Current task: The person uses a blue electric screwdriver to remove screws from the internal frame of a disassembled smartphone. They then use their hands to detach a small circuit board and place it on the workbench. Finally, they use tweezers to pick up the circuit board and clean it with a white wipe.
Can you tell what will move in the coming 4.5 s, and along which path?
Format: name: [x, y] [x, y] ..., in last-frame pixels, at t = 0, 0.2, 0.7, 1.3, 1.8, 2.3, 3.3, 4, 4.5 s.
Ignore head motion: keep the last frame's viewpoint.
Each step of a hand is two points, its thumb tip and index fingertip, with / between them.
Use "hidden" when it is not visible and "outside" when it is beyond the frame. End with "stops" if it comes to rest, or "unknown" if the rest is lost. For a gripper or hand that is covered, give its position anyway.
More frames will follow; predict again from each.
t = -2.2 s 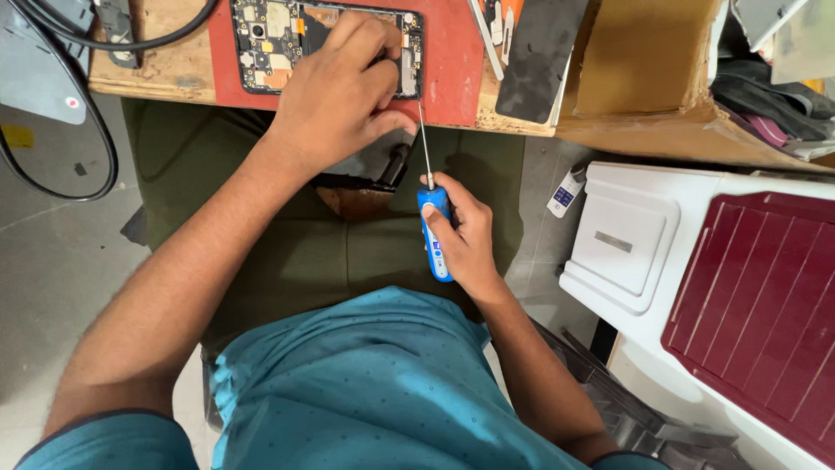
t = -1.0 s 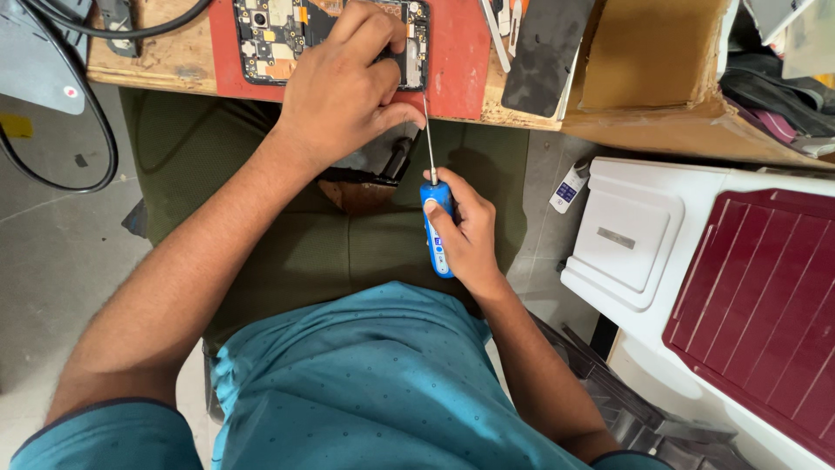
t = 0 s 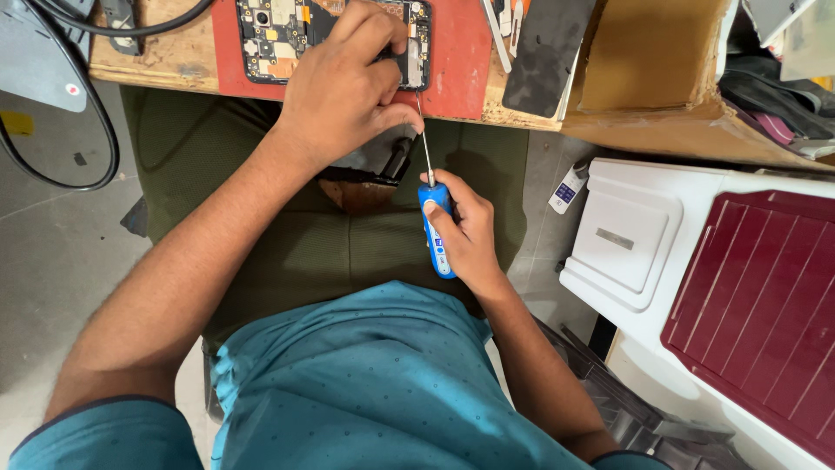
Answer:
blue electric screwdriver: [434, 211] [434, 211] [434, 208] [430, 207] [432, 205] [447, 211] [409, 167] [392, 163] [387, 159]
left hand: [416, 135]/[367, 111] [417, 136]/[366, 110] [417, 133]/[366, 108] [414, 135]/[367, 104] [421, 129]/[365, 105] [419, 128]/[365, 89] [340, 111]/[300, 16] [342, 108]/[298, 27] [345, 110]/[296, 26]
right hand: [427, 204]/[426, 178] [426, 205]/[425, 177] [425, 201]/[423, 175] [421, 199]/[423, 170] [424, 194]/[430, 167] [440, 201]/[444, 168] [396, 167]/[404, 135] [378, 166]/[394, 127] [374, 164]/[389, 125]

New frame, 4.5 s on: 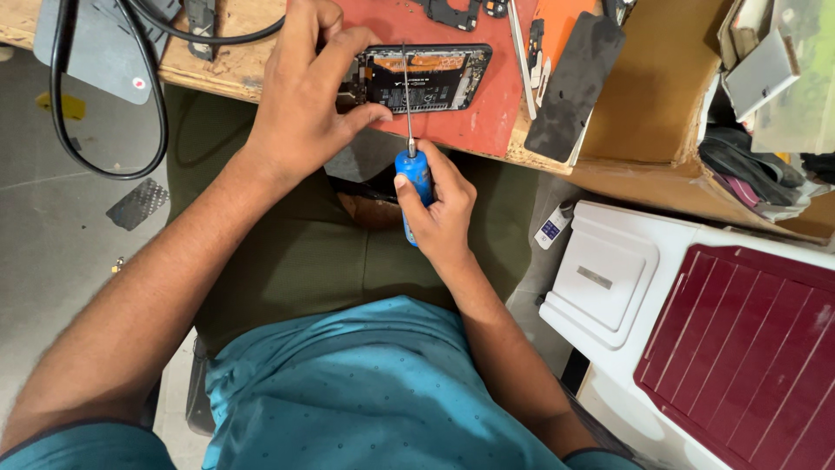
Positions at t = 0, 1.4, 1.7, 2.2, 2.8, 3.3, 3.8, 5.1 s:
right hand: [400, 177]/[418, 144] [393, 173]/[409, 136] [391, 172]/[408, 137] [391, 173]/[406, 137] [394, 172]/[403, 136] [394, 172]/[404, 134] [395, 173]/[402, 136] [406, 165]/[414, 131]

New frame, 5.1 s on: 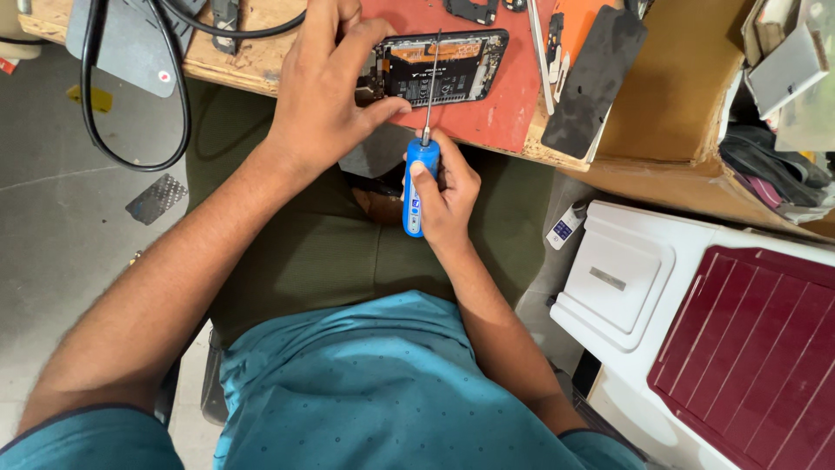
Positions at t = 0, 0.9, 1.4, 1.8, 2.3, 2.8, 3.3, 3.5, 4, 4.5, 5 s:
blue electric screwdriver: [421, 163] [409, 173] [520, 160] [468, 197] [481, 235] [475, 236] [474, 234] [476, 234] stops
disassembled smartphone: [417, 69] [419, 73] [402, 90] [406, 84] [406, 88] stops
left hand: [398, 116]/[378, 43] [397, 113]/[383, 45] [380, 99]/[426, 42] [392, 69]/[452, 19] [420, 119]/[433, 79] [453, 173]/[438, 124] stops
right hand: [416, 163]/[425, 130] [402, 174]/[407, 141] [529, 150]/[529, 123] [464, 193]/[469, 161] [473, 242]/[478, 214] [467, 244]/[477, 214] [465, 244]/[474, 213] [468, 243]/[476, 212] [471, 244]/[478, 214] [469, 241]/[477, 211] [474, 247]/[481, 217]

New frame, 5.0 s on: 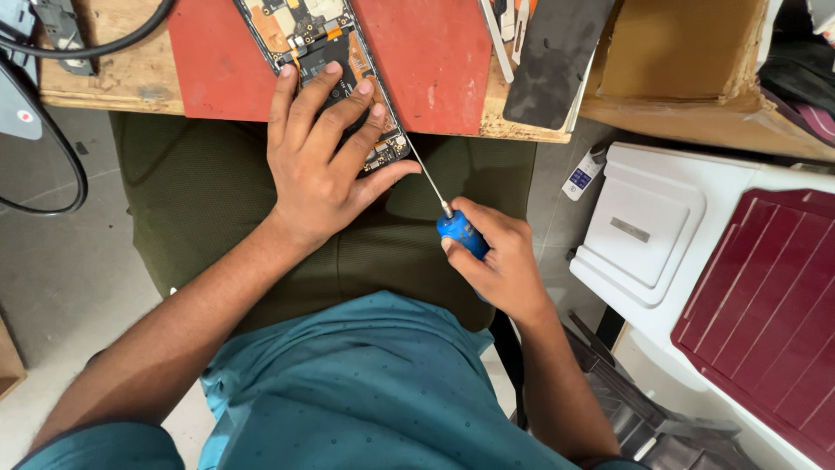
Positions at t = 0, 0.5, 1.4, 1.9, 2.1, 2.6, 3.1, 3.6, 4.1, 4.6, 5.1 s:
blue electric screwdriver: [455, 228] [460, 232] [429, 210] [434, 208] [436, 209] [441, 209] [433, 206] [435, 205] [433, 209] [427, 201] [425, 198]
left hand: [409, 167]/[378, 109] [408, 168]/[378, 109] [394, 161]/[386, 117] [398, 166]/[388, 120] [398, 167]/[387, 121] [399, 165]/[386, 121] [397, 166]/[387, 121] [399, 164]/[388, 118] stops
right hand: [448, 240]/[455, 205] [454, 245]/[459, 211] [419, 216]/[423, 183] [424, 217]/[430, 178] [426, 219]/[432, 181] [432, 217]/[436, 182] [426, 216]/[430, 179] [426, 214]/[433, 177] [425, 219]/[429, 181] [419, 210]/[424, 172] [413, 205]/[419, 170]

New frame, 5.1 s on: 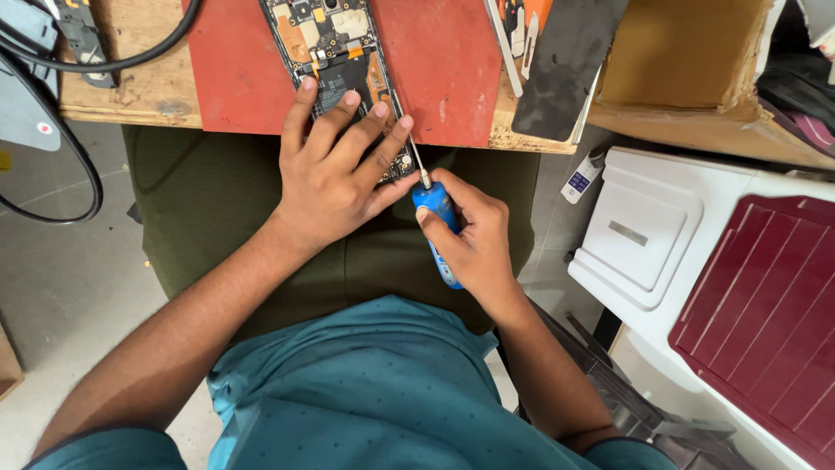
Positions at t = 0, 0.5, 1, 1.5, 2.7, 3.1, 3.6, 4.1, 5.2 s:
blue electric screwdriver: [433, 204] [432, 203] [433, 203] [434, 204] [429, 198] [432, 197] [436, 199] [438, 193] [464, 142]
left hand: [407, 175]/[402, 122] [411, 177]/[407, 124] [410, 179]/[408, 127] [412, 184]/[400, 118] [411, 181]/[402, 122] [411, 182]/[400, 123] [413, 185]/[390, 123] [409, 178]/[393, 126] [416, 181]/[388, 105]
right hand: [422, 211]/[428, 176] [421, 212]/[429, 175] [422, 210]/[426, 177] [426, 213]/[429, 178] [417, 204]/[426, 171] [421, 205]/[425, 173] [426, 208]/[432, 172] [427, 200]/[434, 165] [449, 151]/[458, 110]

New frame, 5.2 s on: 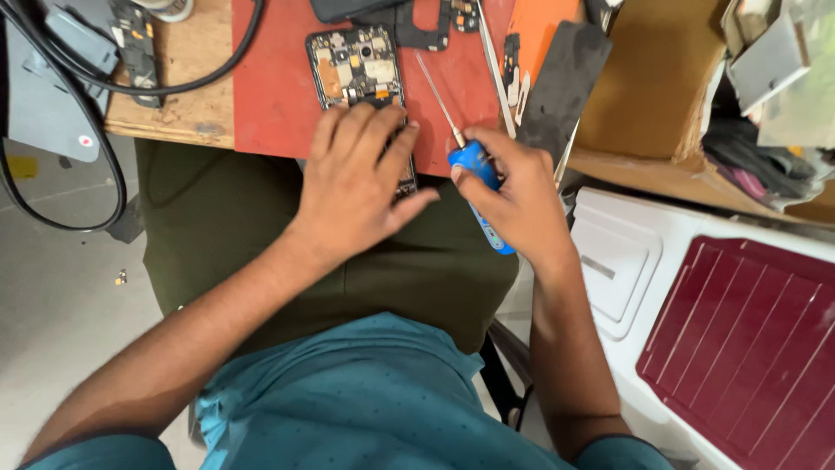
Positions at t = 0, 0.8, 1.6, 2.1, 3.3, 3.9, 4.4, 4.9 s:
blue electric screwdriver: [472, 166] [420, 199] [423, 193] stops
disassembled smartphone: [364, 115] [297, 99] [316, 97] [310, 97] [310, 97] [310, 97] [310, 97] [315, 104]
left hand: [427, 198]/[410, 128] [324, 214]/[349, 144] [341, 162]/[370, 124] [340, 165]/[371, 123] [342, 158]/[363, 134] [343, 158]/[363, 137] [339, 156]/[362, 130] [327, 133]/[318, 99]
right hand: [459, 173]/[469, 138] [409, 204]/[420, 168] [412, 201]/[425, 165] [411, 204]/[424, 168] [414, 203]/[426, 167] stops

